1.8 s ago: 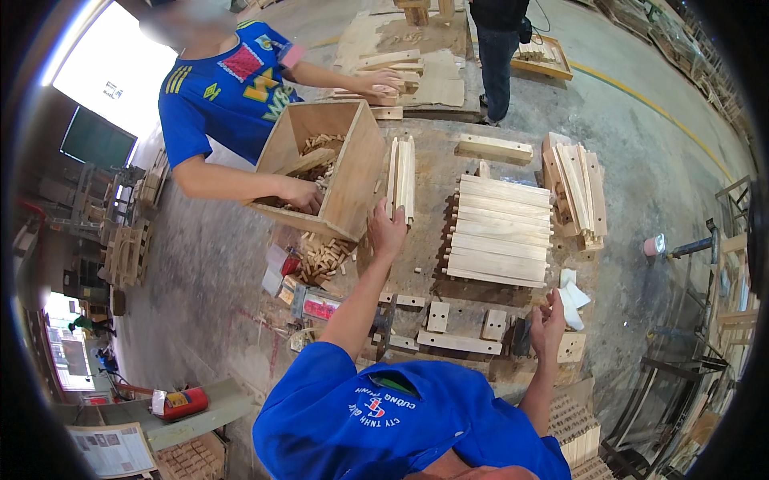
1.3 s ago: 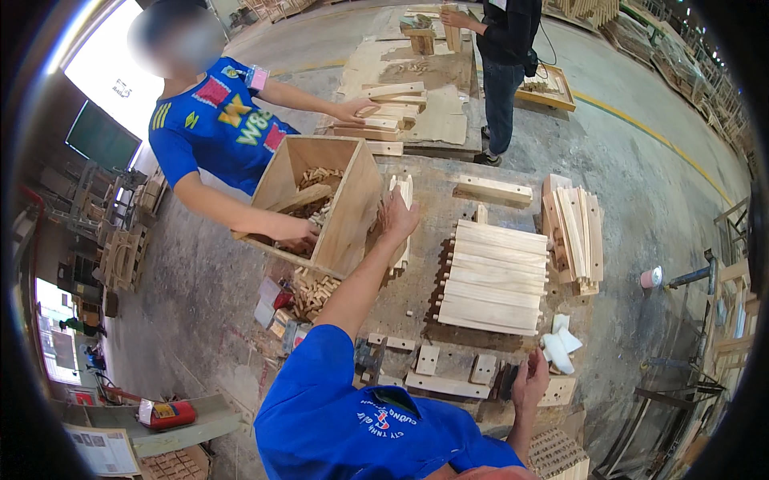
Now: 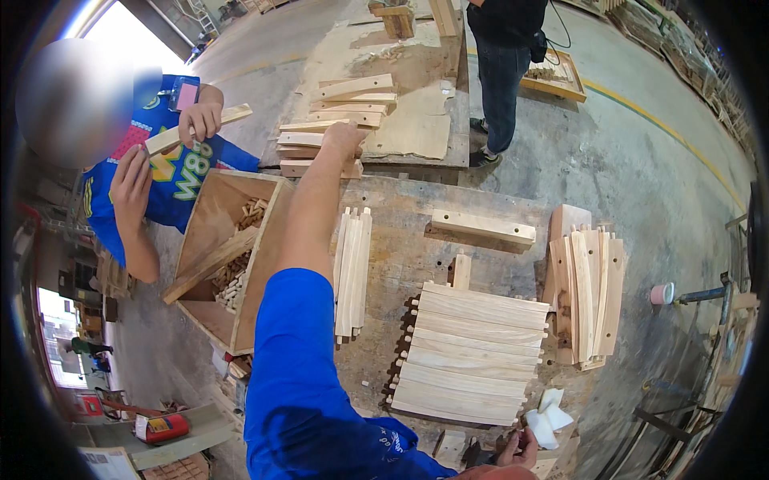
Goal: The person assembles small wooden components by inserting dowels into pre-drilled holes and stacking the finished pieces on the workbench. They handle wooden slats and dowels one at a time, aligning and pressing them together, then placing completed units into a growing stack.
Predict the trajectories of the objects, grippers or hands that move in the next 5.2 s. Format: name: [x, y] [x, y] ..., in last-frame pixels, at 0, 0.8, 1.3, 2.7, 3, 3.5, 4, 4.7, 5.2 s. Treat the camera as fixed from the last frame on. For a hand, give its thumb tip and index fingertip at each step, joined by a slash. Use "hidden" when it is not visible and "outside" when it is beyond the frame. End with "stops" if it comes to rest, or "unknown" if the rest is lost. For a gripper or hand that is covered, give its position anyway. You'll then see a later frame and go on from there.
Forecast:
pair of drilled wooden slats: [327, 132] [303, 364] [290, 411] [268, 446] [272, 445] [273, 453] [260, 442] [251, 454] [225, 461]
left hand: [350, 146]/[360, 137] [265, 359]/[229, 275] [284, 455]/[284, 424] [268, 453]/[257, 430] [271, 449]/[273, 432] [261, 443]/[274, 431] [249, 456]/[246, 432] [248, 478]/[237, 451] outside/[203, 456]
right hand: [517, 433]/[530, 426] [441, 425]/[493, 415] [317, 420]/[322, 390] [290, 463]/[275, 438] [293, 465]/[275, 443] [287, 467]/[269, 473] [299, 469]/[288, 431] [297, 471]/[267, 446] [265, 471]/[241, 451]

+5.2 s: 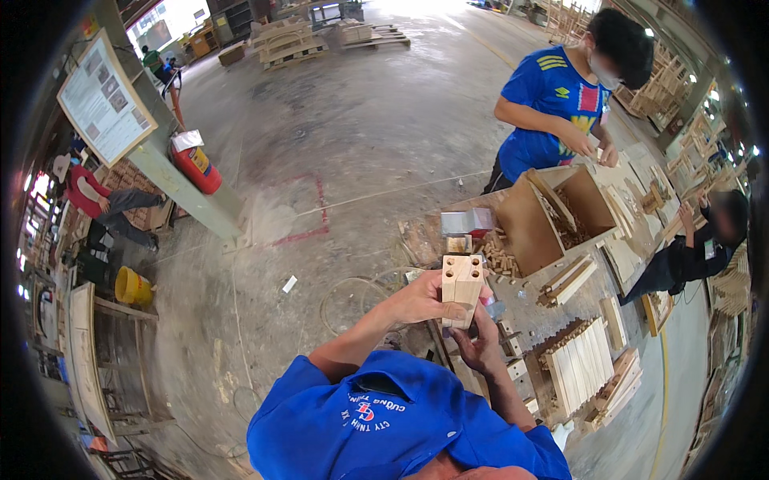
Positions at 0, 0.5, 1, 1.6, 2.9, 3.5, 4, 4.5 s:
pair of drilled wooden slats: [460, 292] [434, 272] [375, 294] [366, 298] [353, 289] [371, 292] [373, 302] [377, 308]
left hand: [465, 319]/[484, 273] [448, 290]/[449, 272] [400, 290]/[390, 272] [391, 294]/[380, 276] [378, 286]/[367, 265] [392, 295]/[381, 278] [390, 309]/[383, 289] [392, 317]/[390, 291]
right hand: [451, 328]/[464, 296] [447, 314]/[448, 299] [552, 215]/[546, 213] [546, 217]/[547, 218] [576, 185]/[567, 179] [496, 230]/[484, 224] [401, 283]/[398, 274] [408, 291]/[400, 283]

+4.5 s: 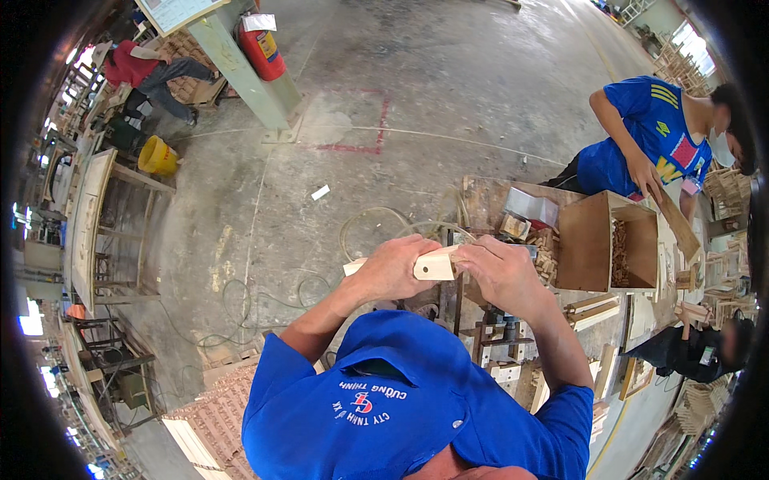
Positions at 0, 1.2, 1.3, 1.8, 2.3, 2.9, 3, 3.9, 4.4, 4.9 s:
pair of drilled wooden slats: [421, 265] [417, 249] [418, 248] [423, 254] [427, 262] [428, 261] [429, 260] [450, 258] [461, 264] [462, 266]
small wooden dowel: hidden hidden hidden hidden hidden hidden hidden [517, 258] [501, 260] [498, 258]
left hand: [432, 281]/[442, 253] [430, 264]/[433, 239] [431, 263]/[435, 239] [440, 269]/[442, 239] [439, 273]/[445, 240] [440, 274]/[447, 240] [441, 274]/[449, 240] [453, 284]/[460, 255] [465, 291]/[471, 263] [464, 293]/[474, 266]
right hand: [467, 266]/[462, 254] [505, 247]/[500, 244] [499, 254]/[493, 247] [472, 263]/[467, 253] [471, 266]/[470, 257] [471, 265]/[472, 259] [470, 265]/[471, 258] [529, 247]/[513, 255] [512, 259]/[503, 253] [507, 263]/[507, 259]

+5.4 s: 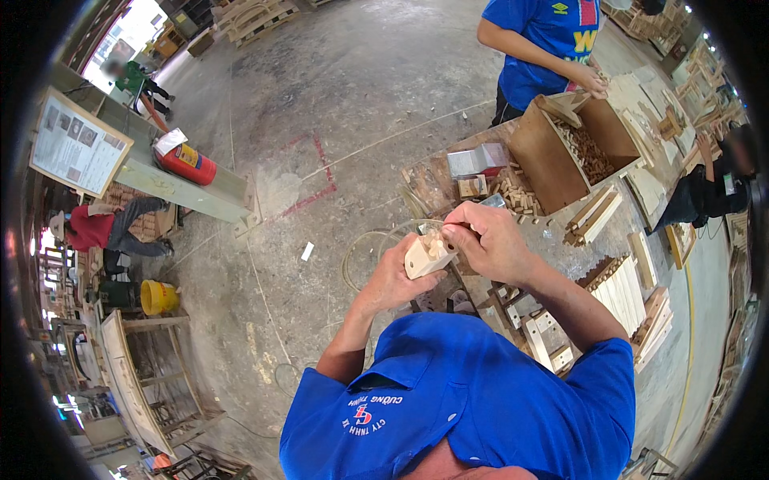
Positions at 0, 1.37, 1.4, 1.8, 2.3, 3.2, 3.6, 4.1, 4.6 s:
pair of drilled wooden slats: [425, 257] [409, 246] [410, 246] [406, 249] [408, 254] [411, 248] [386, 232] [442, 228] [452, 255]
small wooden dowel: hidden [447, 217] [447, 216] [431, 224] [426, 232] [423, 228] hidden hidden hidden
left hand: [440, 277]/[436, 248] [428, 262]/[418, 239] [429, 261]/[418, 238] [426, 264]/[416, 235] [425, 261]/[414, 240] [426, 256]/[415, 232] [387, 218]/[380, 194] [446, 282]/[429, 243] [466, 275]/[488, 234]
right hand: [449, 229]/[451, 228] [460, 217]/[453, 212] [460, 216]/[453, 210] [444, 223]/[432, 215] [435, 233]/[438, 229] [435, 229]/[435, 215] [414, 281]/[405, 250] [463, 251]/[457, 247] [489, 263]/[480, 258]

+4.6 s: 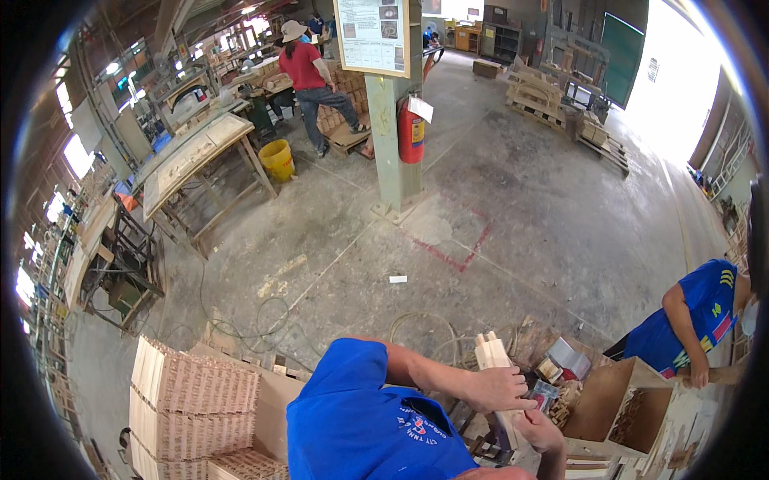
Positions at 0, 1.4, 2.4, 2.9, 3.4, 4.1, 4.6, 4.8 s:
pair of drilled wooden slats: [503, 390] [482, 335] [483, 344] [486, 353] stops
left hand: [494, 410]/[536, 402] [489, 346]/[499, 321] [486, 356]/[500, 332] [486, 365]/[504, 340] [490, 372]/[509, 345] [480, 371]/[507, 347] [481, 368]/[505, 347] [483, 364]/[503, 341]
right hand: [515, 418]/[511, 411] [613, 401]/[610, 406] [605, 389]/[601, 390] [563, 365]/[557, 367] [538, 369]/[539, 361] [536, 372]/[539, 369] [538, 366]/[540, 364] [565, 372]/[563, 364]

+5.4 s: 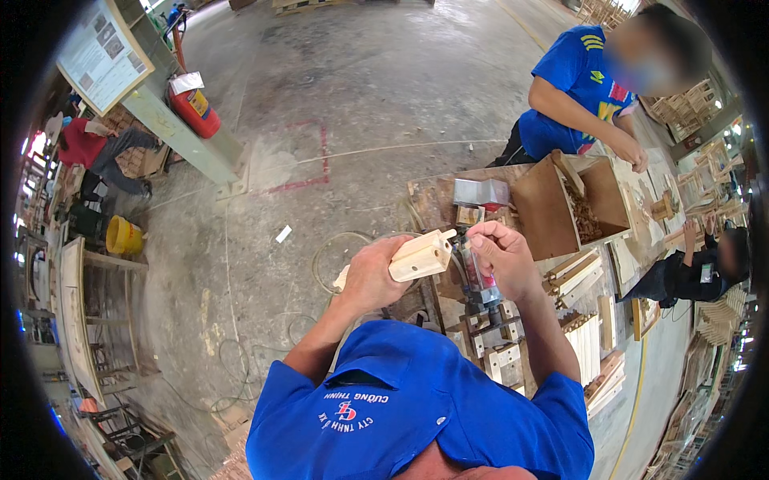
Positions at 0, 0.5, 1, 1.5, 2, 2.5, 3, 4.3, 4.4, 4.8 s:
pair of drilled wooden slats: [402, 263] [404, 265] [405, 263] [399, 260] [403, 262] [405, 262] [412, 257] [390, 245] [391, 244] [407, 245]
small wooden dowel: [449, 234] [456, 240] [456, 235] [445, 227] [449, 230] [455, 234] [458, 229] [419, 209] [420, 206] [442, 208]
small wooden dowel: [469, 245] [456, 249] [453, 244] [449, 235] [450, 240] hidden hidden hidden hidden hidden
small wooden dowel: hidden hidden hidden [484, 254] [455, 248] [450, 253] [452, 248] hidden hidden [437, 226]
left hand: [415, 272]/[415, 239] [412, 274]/[414, 241] [413, 272]/[414, 239] [409, 267]/[408, 238] [415, 271]/[414, 239] [415, 273]/[415, 239] [416, 265]/[418, 235] [399, 258]/[393, 230] [400, 255]/[393, 227] [415, 256]/[413, 225]
right hand: [475, 238]/[470, 236] [465, 252]/[464, 243] [467, 246]/[465, 240] [481, 256]/[478, 246] [464, 252]/[461, 246] [459, 255]/[456, 248] [485, 242]/[486, 237] [578, 201]/[577, 198] [582, 197]/[582, 195] [464, 239]/[463, 230]

